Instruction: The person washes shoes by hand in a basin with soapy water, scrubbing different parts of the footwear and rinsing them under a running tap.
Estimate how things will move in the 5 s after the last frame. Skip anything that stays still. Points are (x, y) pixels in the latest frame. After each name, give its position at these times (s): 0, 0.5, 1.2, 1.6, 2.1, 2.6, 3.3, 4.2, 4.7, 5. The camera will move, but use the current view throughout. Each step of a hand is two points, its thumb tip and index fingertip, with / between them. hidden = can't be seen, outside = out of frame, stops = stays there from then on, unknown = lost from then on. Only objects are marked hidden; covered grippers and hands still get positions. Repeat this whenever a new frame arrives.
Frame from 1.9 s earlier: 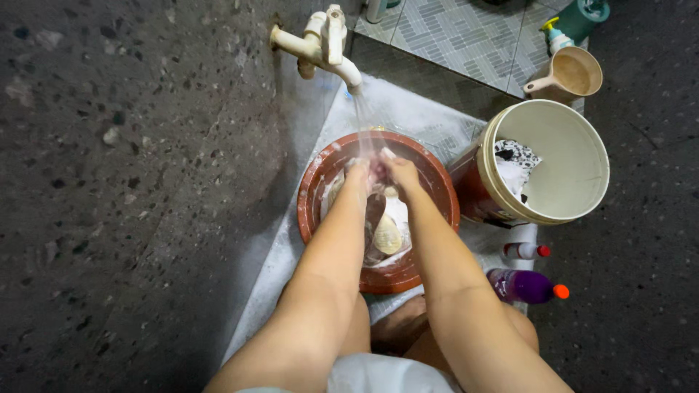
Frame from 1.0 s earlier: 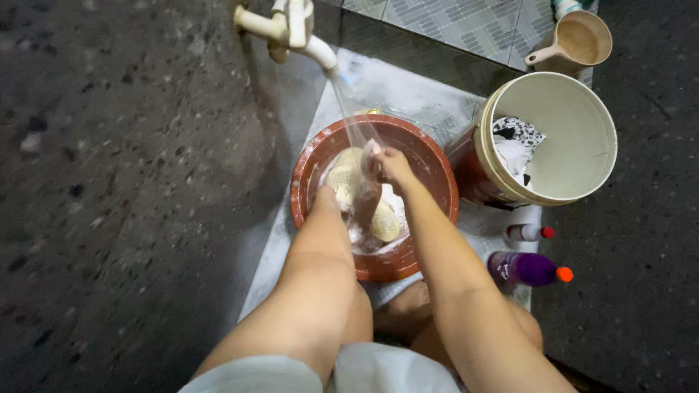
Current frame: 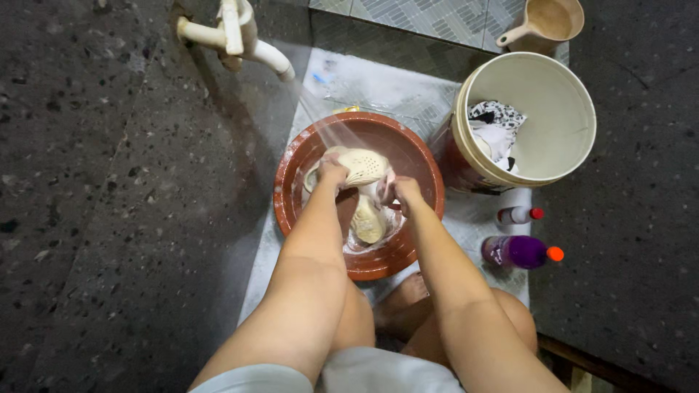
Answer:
cream clog with brown strap: (349, 168) (361, 158) (345, 167) (316, 174) (330, 168) (322, 166) (342, 168) (337, 152) (357, 146) (358, 153)
white and pink scrub brush: (387, 186) (405, 182) (379, 188) (365, 176) (374, 160) (372, 146) hidden hidden (417, 132) (415, 132)
white plastic tap handle: (232, 24) (232, 24) (232, 24) (232, 24) (232, 24) (232, 24) (232, 24) outside (200, 6) (200, 6)
left hand: (348, 171)/(337, 154) (360, 164)/(346, 146) (343, 169)/(325, 159) (319, 173)/(303, 157) (338, 164)/(323, 147) (325, 166)/(317, 146) (336, 171)/(325, 151) outside (344, 136)/(353, 144) (367, 146)/(379, 137)
right hand: (392, 183)/(386, 182) (409, 180)/(406, 178) (382, 184)/(384, 180) (361, 178)/(368, 167) (364, 163)/(382, 148) (366, 143)/(377, 130) (359, 160)/(366, 154) (374, 128)/(365, 128) (414, 130)/(392, 124) (429, 128)/(396, 123)

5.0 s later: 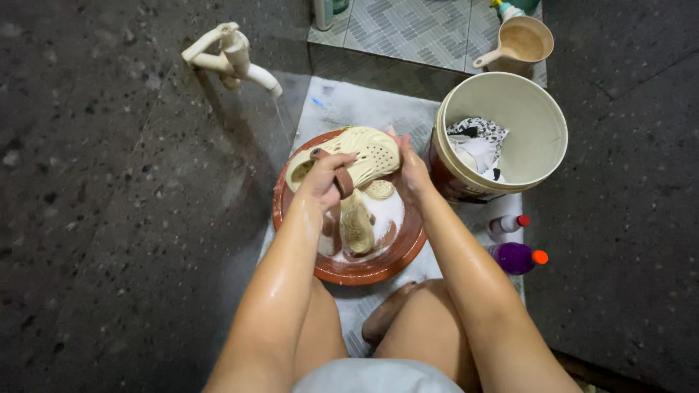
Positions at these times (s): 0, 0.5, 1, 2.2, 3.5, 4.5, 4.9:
cream clog with brown strap: (345, 159) (342, 152) (333, 154) (304, 177) (301, 173) (324, 161) (323, 162)
white and pink scrub brush: (395, 140) (400, 157) (386, 141) (353, 161) (353, 156) (383, 137) (387, 138)
left hand: (353, 153)/(364, 145) (339, 143)/(352, 135) (332, 143)/(345, 137) (324, 170)/(323, 181) (320, 169)/(318, 178) (335, 153)/(339, 143) (340, 154)/(343, 147)
right hand: (407, 135)/(379, 133) (395, 149)/(395, 132) (378, 150)/(397, 108) (354, 144)/(361, 149) (348, 136)/(357, 137) (365, 152)/(372, 140) (372, 155)/(372, 143)

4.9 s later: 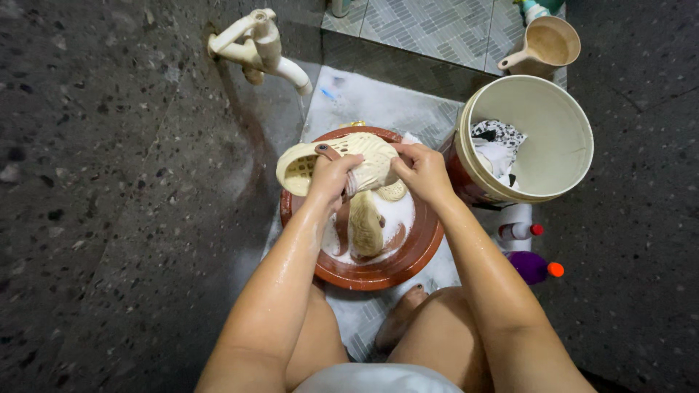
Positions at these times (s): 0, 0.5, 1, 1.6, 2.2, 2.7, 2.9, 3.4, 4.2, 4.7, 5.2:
cream clog with brown strap: (341, 164) (341, 164) (336, 159) (350, 165) (354, 168) (364, 163) (365, 156) (355, 182) (343, 216) (348, 204) (347, 209)
white and pink scrub brush: (410, 143) (407, 147) (386, 156) (405, 167) hidden hidden hidden (426, 138) (352, 168) (373, 137) (372, 132)
left hand: (359, 157)/(362, 148) (360, 157)/(362, 151) (359, 153)/(361, 152) (378, 176)/(369, 178) (380, 179)/(366, 172) (316, 130)/(307, 125) (329, 142)/(335, 141) (352, 162)/(336, 137) (343, 181)/(343, 171) (340, 183)/(341, 179) (341, 181)/(345, 170)
right hand: (393, 160)/(393, 146) (395, 164)/(395, 149) (391, 147)/(395, 137) (407, 147)/(407, 144) (383, 170)/(374, 174) (392, 164)/(382, 168) (394, 159)/(375, 165) (424, 134)/(431, 124) (363, 139)/(364, 136) (381, 116)/(386, 114) (388, 111)/(396, 115)

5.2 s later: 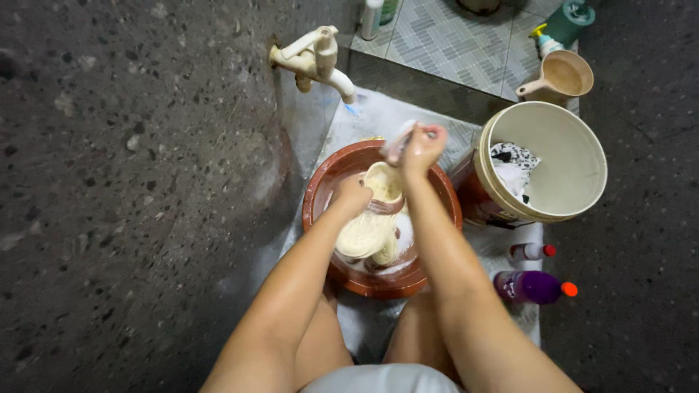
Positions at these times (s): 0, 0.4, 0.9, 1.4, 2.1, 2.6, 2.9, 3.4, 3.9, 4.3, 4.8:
cream clog with brown strap: (371, 214) (376, 225) (375, 224) (346, 216) (355, 231) (366, 233) stops
cream clog with brown strap: (384, 248) (384, 248) (384, 248) (384, 248) (392, 199) (386, 129) (401, 120) (392, 150) (346, 207) (342, 223) (342, 227)
white and pink scrub brush: (398, 143) (383, 159) (382, 157) (420, 192) (413, 191) (405, 191) (413, 167) (392, 184) (395, 209) (372, 172) (398, 160)
left hand: (367, 187)/(369, 178) (373, 192)/(378, 181) (375, 189)/(376, 178) (350, 200)/(329, 192) (367, 195)/(342, 187) (361, 147)/(381, 149) (364, 143)/(382, 137) (379, 168)/(376, 155) (344, 189)/(345, 199) (356, 205)/(343, 193) (350, 179)/(344, 179)
right hand: (413, 125)/(421, 128) (393, 139)/(395, 138) (390, 145)/(390, 144) (420, 175)/(419, 172) (375, 229)/(397, 216) (403, 187)/(421, 163) (427, 156)/(436, 150) (385, 187)/(393, 181) (390, 206)/(394, 200) (364, 191)/(361, 184) (379, 182)/(380, 174)

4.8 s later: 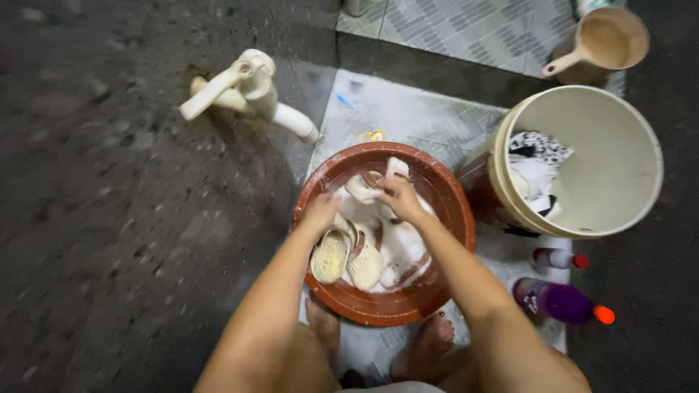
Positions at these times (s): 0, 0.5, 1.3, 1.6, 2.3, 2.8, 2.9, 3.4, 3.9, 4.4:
small cream clog with brown strap: (366, 188) (376, 210) (370, 229) (378, 212) (366, 222) (347, 219) (353, 220) (378, 254) (352, 246) (345, 234)
white and pink scrub brush: (398, 170) (425, 164) (422, 194) (394, 224) (385, 226) (377, 230) (419, 212) (389, 204) (376, 211) (352, 234)
left hand: (340, 197)/(335, 194) (366, 182)/(383, 174) (378, 188)/(369, 159) (381, 196)/(349, 153) (373, 206)/(362, 168) (364, 208)/(344, 169) (368, 213)/(347, 169) (375, 242)/(381, 197) (365, 228)/(371, 204) (353, 220)/(357, 191)
right hand: (375, 197)/(376, 187) (389, 196)/(390, 185) (382, 233)/(390, 215) (379, 217)/(381, 201) (382, 210)/(371, 205) (392, 227)/(400, 229) (406, 213)/(420, 204) (381, 185)/(396, 196) (377, 191)/(386, 199) (351, 217)/(366, 223)

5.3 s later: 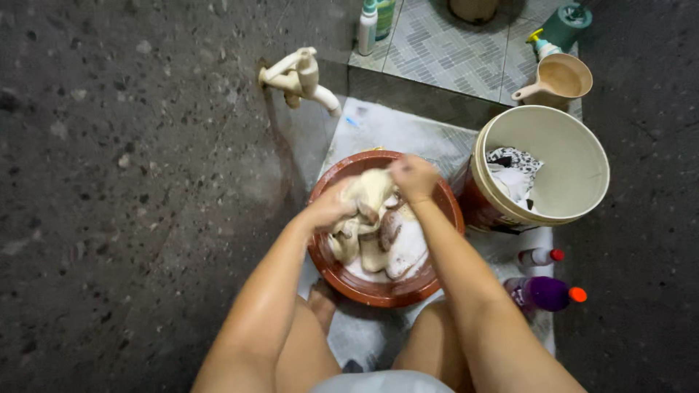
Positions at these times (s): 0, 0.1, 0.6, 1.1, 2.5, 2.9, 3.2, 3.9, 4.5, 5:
small cream clog with brown strap: (369, 194) (368, 193) (406, 171) (416, 166) (355, 148) (342, 160) (353, 155) (356, 159) stops
white and pink scrub brush: (398, 172) (407, 175) hidden hidden (363, 191) (354, 134) (358, 191) (384, 141) (387, 145) (359, 171)
left hand: (354, 209)/(364, 183) (355, 209)/(366, 176) (373, 169)/(366, 157) (413, 175)/(409, 169) (351, 165)/(351, 153) (353, 176)/(359, 160) (357, 169)/(355, 159) (369, 178)/(371, 165) (357, 183)/(355, 174) (357, 182)/(353, 166)
right hand: (395, 162)/(401, 168) (419, 152)/(420, 158) (426, 169)/(427, 157) (430, 171)/(442, 165) (361, 174)/(369, 171) (360, 113)/(372, 110) (360, 166)/(369, 162) (383, 138)/(388, 131) (378, 144)/(384, 138) (371, 159)/(375, 150)

